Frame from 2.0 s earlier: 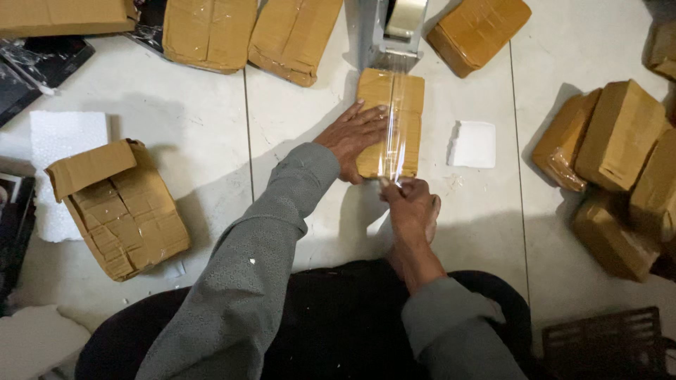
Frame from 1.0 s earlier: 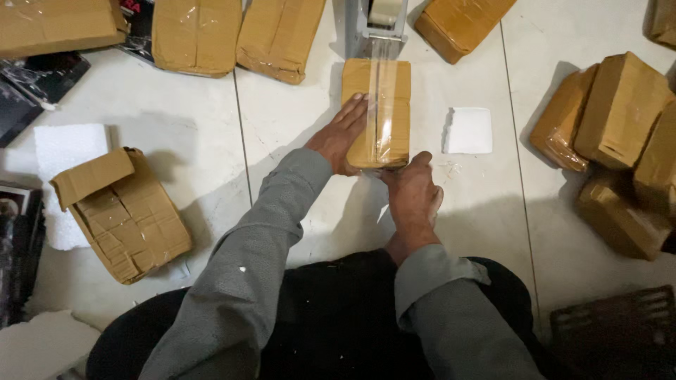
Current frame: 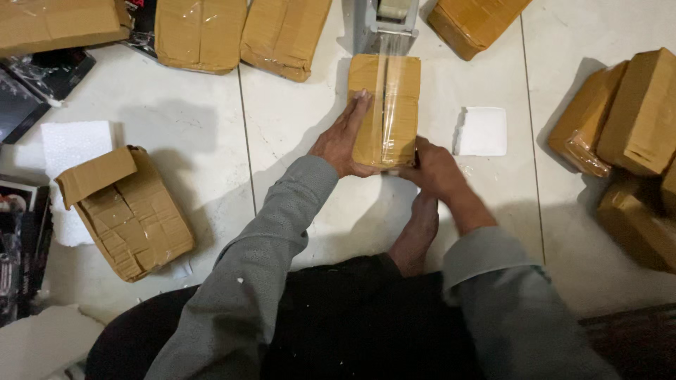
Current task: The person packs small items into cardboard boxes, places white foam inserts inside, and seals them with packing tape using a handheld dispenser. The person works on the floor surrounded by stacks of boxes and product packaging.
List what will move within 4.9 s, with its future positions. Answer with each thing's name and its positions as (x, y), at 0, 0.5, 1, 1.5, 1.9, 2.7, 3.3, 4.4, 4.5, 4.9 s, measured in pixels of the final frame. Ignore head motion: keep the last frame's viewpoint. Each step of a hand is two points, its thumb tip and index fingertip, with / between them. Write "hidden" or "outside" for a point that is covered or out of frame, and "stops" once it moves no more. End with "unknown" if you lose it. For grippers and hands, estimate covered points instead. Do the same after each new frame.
taped brown cardboard box: (383, 111) (383, 109) (386, 113) (388, 126) (391, 128) (395, 141) (393, 171) (385, 187) stops
gray tape dispenser with clear tape roll: (392, 17) (392, 17) (392, 17) (392, 17) (392, 17) (392, 17) (392, 17) (402, 43) (400, 45) (403, 57)
left hand: (380, 178)/(361, 96) (366, 108)/(340, 72) (374, 110)/(353, 81) (374, 123)/(350, 71) (371, 102)/(361, 72) (395, 108)/(370, 82) (396, 75)/(392, 90) (413, 100)/(401, 103) (409, 111)/(399, 115) (396, 116)/(392, 122)
right hand: (393, 176)/(408, 148) (411, 102)/(411, 84) (412, 89)/(416, 70) (417, 93)/(413, 83) (431, 80)/(413, 82) (396, 97)/(400, 100) (395, 119)/(406, 141) (392, 130)/(393, 156) (389, 133)/(390, 158) (388, 140)/(392, 163)

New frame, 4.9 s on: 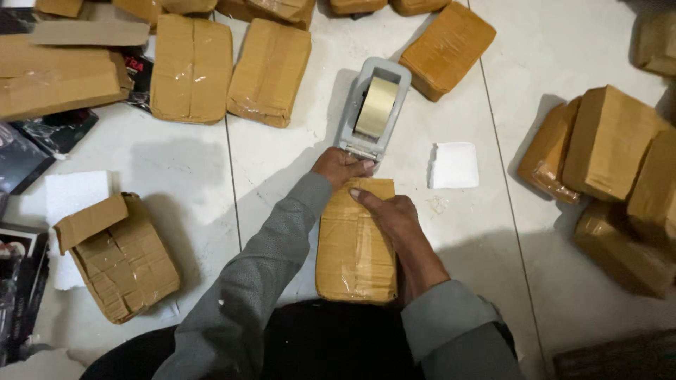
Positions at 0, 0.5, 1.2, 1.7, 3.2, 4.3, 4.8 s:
taped brown cardboard box: (357, 241) (315, 311) outside (262, 283) (277, 271) (235, 260) (235, 260)
left hand: (368, 169)/(365, 173) (316, 254)/(323, 253) (235, 337)/(230, 308) (227, 259)/(231, 267) (235, 230)/(230, 209) (337, 209)/(343, 197) (370, 204)/(356, 163)
right hand: (356, 196)/(364, 214) (314, 308)/(350, 258) (303, 371)/(321, 318) (328, 264)/(335, 232) (335, 209)/(338, 215) (382, 155)/(391, 162) (370, 151)/(380, 156)

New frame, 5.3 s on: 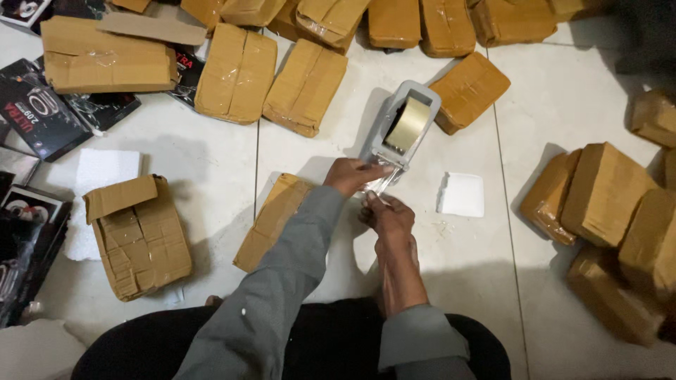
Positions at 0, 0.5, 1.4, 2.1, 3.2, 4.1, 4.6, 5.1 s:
taped brown cardboard box: (272, 220) (272, 220) (266, 240) (258, 245) (308, 277) (301, 225) (292, 214) (302, 227)
left hand: (385, 174)/(374, 171) (344, 185)/(340, 184) (282, 185)/(275, 184) (263, 180)/(276, 197) (290, 226)/(286, 186) (260, 224)/(243, 230) (286, 175)/(261, 148) (306, 190)/(287, 170)
right hand: (372, 195)/(374, 198) (358, 209)/(370, 198) (312, 202)/(345, 198) (285, 199)/(280, 182) (308, 220)/(313, 180) (332, 207)/(350, 186) (306, 191)/(327, 153) (320, 195)/(334, 177)

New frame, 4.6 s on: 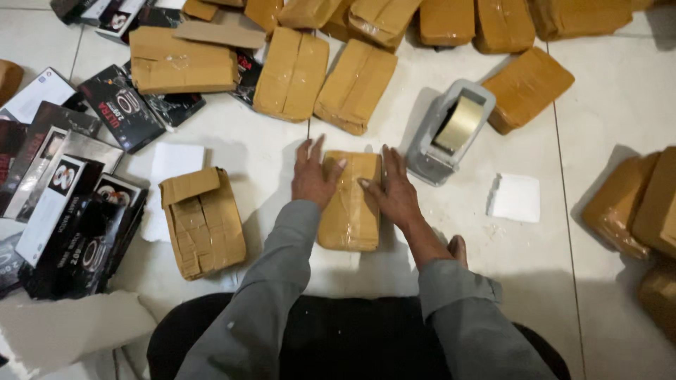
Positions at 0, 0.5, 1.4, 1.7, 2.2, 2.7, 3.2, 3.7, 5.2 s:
taped brown cardboard box: (350, 201) (357, 215) (357, 208) (357, 208) (357, 208) (357, 208) (343, 220) (338, 215) (390, 376)
left hand: (344, 164)/(321, 138) (361, 179)/(345, 160) (430, 171)/(440, 156) (439, 158)/(442, 167) (452, 159)/(439, 176) (434, 183)/(427, 182) (322, 173)/(317, 165) (318, 179)/(295, 180) (383, 358)/(365, 320)
right hand: (362, 180)/(385, 145) (375, 185)/(390, 169) (446, 175)/(443, 176) (444, 182)/(449, 179) (442, 176)/(449, 177) (422, 203)/(437, 200) (345, 174)/(340, 144) (342, 176)/(369, 151) (426, 329)/(428, 337)

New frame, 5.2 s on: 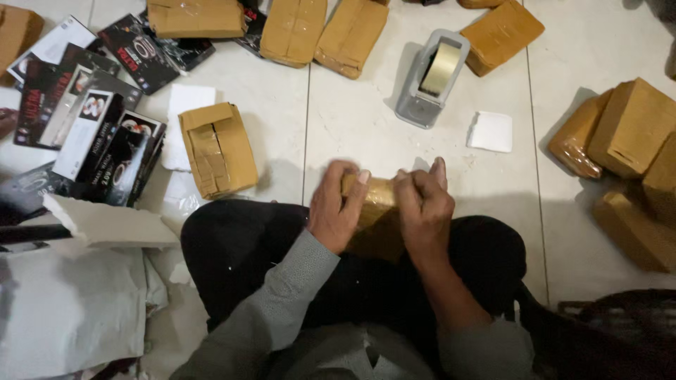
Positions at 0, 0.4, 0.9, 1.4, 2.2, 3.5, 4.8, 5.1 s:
taped brown cardboard box: (375, 214) (355, 167) (363, 197) (367, 206) (360, 178) (321, 203) (503, 134) outside
left hand: (368, 170)/(354, 161) (310, 149)/(296, 127) (337, 180)/(319, 157) (341, 193)/(328, 176) (379, 207)/(358, 136) (289, 186)/(321, 171) (342, 184)/(340, 176) (345, 182)/(344, 177)
right hand: (403, 179)/(406, 196) (478, 168)/(460, 147) (406, 184)/(416, 162) (400, 182)/(411, 169) (413, 147)/(405, 118) (317, 266)/(334, 208) (525, 164)/(514, 158) outside

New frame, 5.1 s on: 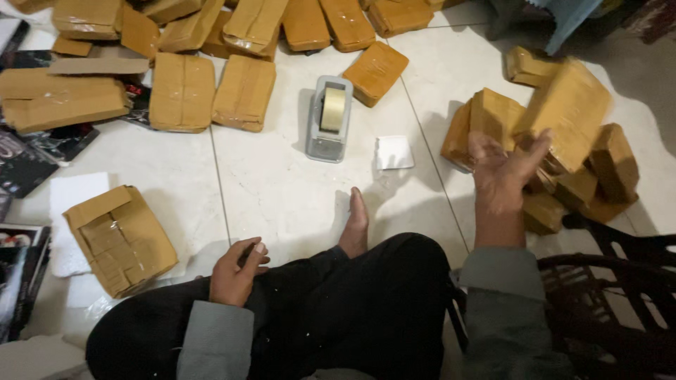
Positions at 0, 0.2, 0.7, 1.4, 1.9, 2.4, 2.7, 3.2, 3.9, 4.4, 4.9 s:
taped brown cardboard box: (565, 114) (547, 150) hidden hidden hidden hidden hidden hidden hidden hidden hidden
gray tape dispenser with clear tape roll: (330, 117) (330, 117) (330, 117) (330, 117) (323, 116) (256, 143) (252, 153) (256, 146) stops
worn cardboard box with loose flap: (121, 241) (121, 241) (116, 241) (198, 83) (187, 72) stops
tan cardboard box with center seam: (255, 22) (255, 22) (255, 22) (255, 22) (255, 22) (255, 22) (255, 22) (255, 22) (249, 11) (213, 12) (214, 191)
left hand: (260, 248)/(260, 241) (261, 251)/(261, 242) (144, 235)/(54, 234) (213, 144)/(157, 120) (227, 182)/(208, 171) (216, 189)/(192, 177) (234, 192)/(219, 164) (245, 183)/(222, 153) (246, 193)/(232, 168) (252, 202)/(233, 174) (218, 198)/(164, 187)
right hand: (527, 132)/(508, 134) (402, 167)/(395, 153) (303, 233)/(309, 217) (304, 209)/(308, 196) (294, 141)/(345, 119) (237, 180)/(284, 136) (258, 123)/(280, 95) (245, 39)/(260, 36) (261, 41)/(251, 7) (229, 51)/(223, 33) (248, 166)/(259, 130)

